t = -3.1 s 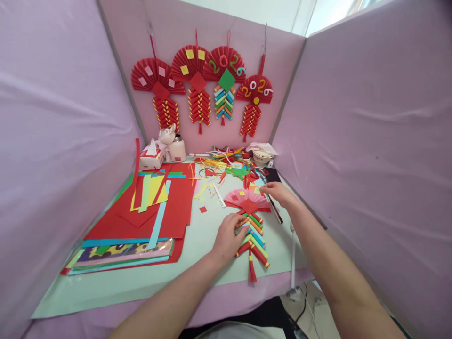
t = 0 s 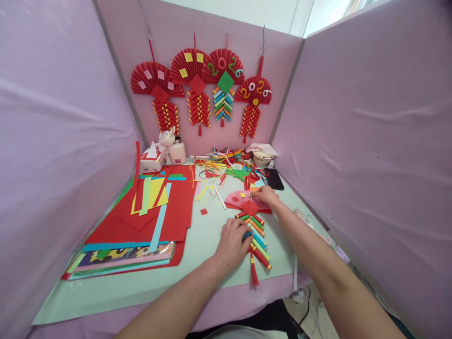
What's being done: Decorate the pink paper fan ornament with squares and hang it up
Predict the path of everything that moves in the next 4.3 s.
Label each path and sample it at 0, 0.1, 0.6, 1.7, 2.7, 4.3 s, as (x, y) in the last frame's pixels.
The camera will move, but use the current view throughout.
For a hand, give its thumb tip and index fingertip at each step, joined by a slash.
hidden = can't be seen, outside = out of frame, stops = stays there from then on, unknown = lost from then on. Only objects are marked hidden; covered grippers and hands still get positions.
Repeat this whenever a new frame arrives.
pink hot glue gun: (302, 218) (302, 218) (302, 218) (302, 218) (302, 218) (311, 226)
left hand: (250, 237)/(253, 234) (250, 237)/(253, 234) (249, 237)/(253, 234) (274, 278)/(267, 279) (248, 230)/(250, 230) (242, 216)/(240, 220)
right hand: (250, 193)/(258, 197) (251, 192)/(258, 197) (251, 191)/(256, 195) (249, 194)/(249, 197) (241, 205)/(244, 209) (302, 234)/(301, 244)

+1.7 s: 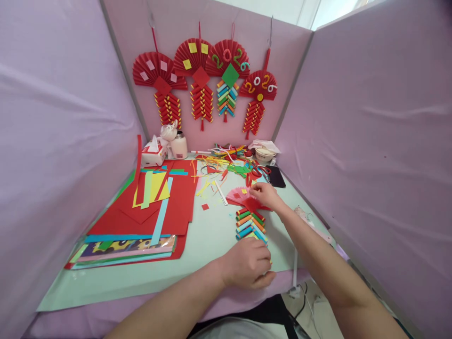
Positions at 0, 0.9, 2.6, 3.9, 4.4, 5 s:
pink hot glue gun: (303, 217) (303, 217) (314, 224) (278, 241) stops
left hand: (275, 273)/(268, 274) (250, 226)/(252, 226) (244, 212)/(242, 216) (246, 223)/(248, 224) (246, 224)/(248, 225) (254, 229)/(247, 228)
right hand: (251, 191)/(251, 193) (243, 201)/(246, 205) (304, 231)/(302, 241) (275, 251)/(275, 273) (275, 252)/(273, 274) (275, 256)/(278, 283)

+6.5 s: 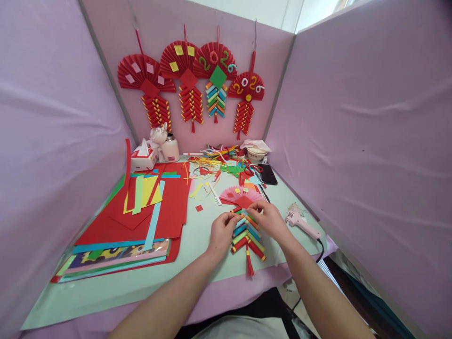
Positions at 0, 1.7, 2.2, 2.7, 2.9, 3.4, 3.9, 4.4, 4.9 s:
small light blue paper square: (241, 211) (254, 195) stops
left hand: (239, 217)/(240, 219) (247, 232)/(247, 226) (247, 233)/(247, 226) (248, 232)/(247, 226) (247, 232)/(248, 227) (248, 232)/(247, 227) (248, 232)/(247, 227) (244, 225)/(244, 220) (235, 221)/(238, 217)
right hand: (250, 207)/(251, 211) (255, 194)/(259, 196) (256, 194)/(259, 197) (259, 192)/(259, 193) (257, 192)/(255, 193) (259, 195)/(255, 195) (261, 200)/(256, 197) (268, 201)/(263, 197) (242, 172)/(248, 174)

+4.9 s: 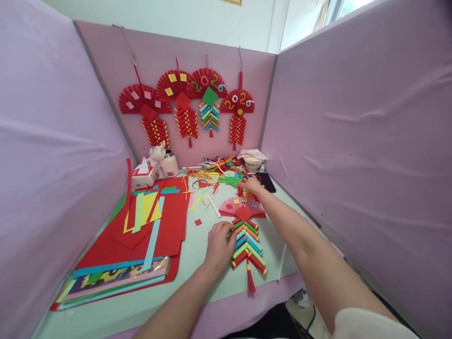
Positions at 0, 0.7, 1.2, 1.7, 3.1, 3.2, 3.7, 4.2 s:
pink paper fan ornament with colorful firecrackers: (244, 228) (241, 197) (220, 141) hidden (255, 145) (257, 146) (251, 153) (226, 153)
small light green paper square: (244, 200) (245, 161) (227, 111) hidden (266, 113) (268, 117) (260, 123) (236, 123)
small light blue paper square: (254, 205) (259, 170) (240, 120) hidden (279, 123) (281, 126) (272, 132) (247, 132)
left hand: (233, 233)/(236, 230) (213, 211)/(229, 215) (202, 211)/(210, 211) (206, 213)/(211, 212) (211, 216)/(215, 216) stops
right hand: (239, 183)/(245, 185) (234, 127)/(235, 129) (223, 73)/(229, 69) unknown

